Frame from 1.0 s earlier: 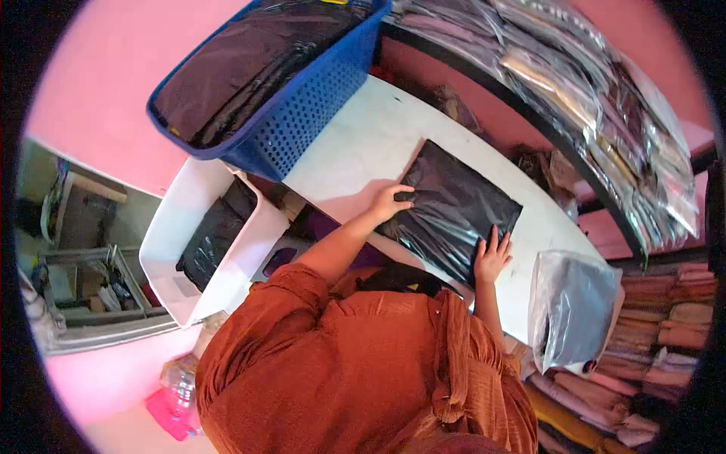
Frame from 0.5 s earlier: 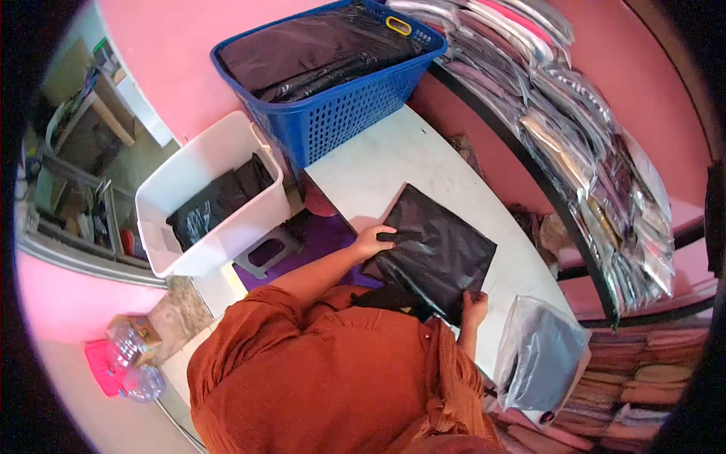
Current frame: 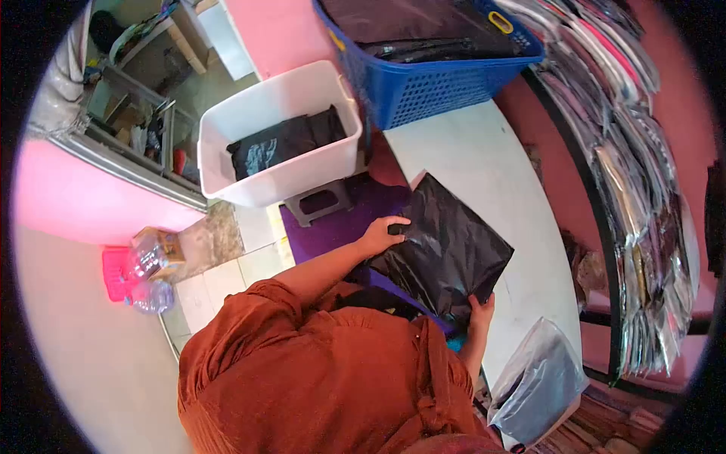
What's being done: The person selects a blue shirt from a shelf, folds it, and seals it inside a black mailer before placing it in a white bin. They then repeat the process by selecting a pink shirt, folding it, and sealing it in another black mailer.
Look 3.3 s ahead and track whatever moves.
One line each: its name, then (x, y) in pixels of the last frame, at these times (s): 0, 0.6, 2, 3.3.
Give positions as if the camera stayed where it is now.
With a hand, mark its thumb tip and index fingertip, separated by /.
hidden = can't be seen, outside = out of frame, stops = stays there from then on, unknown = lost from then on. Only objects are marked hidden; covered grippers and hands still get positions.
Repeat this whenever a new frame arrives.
black plastic mailer package: (445, 250) (302, 140) (272, 152) (275, 159)
left hand: (403, 238)/(408, 223) (260, 159)/(260, 142) (243, 178)/(233, 169) (251, 197)/(252, 200)
right hand: (470, 296)/(480, 285) (345, 171)/(354, 154) (314, 158)/(309, 140) (311, 170)/(309, 169)

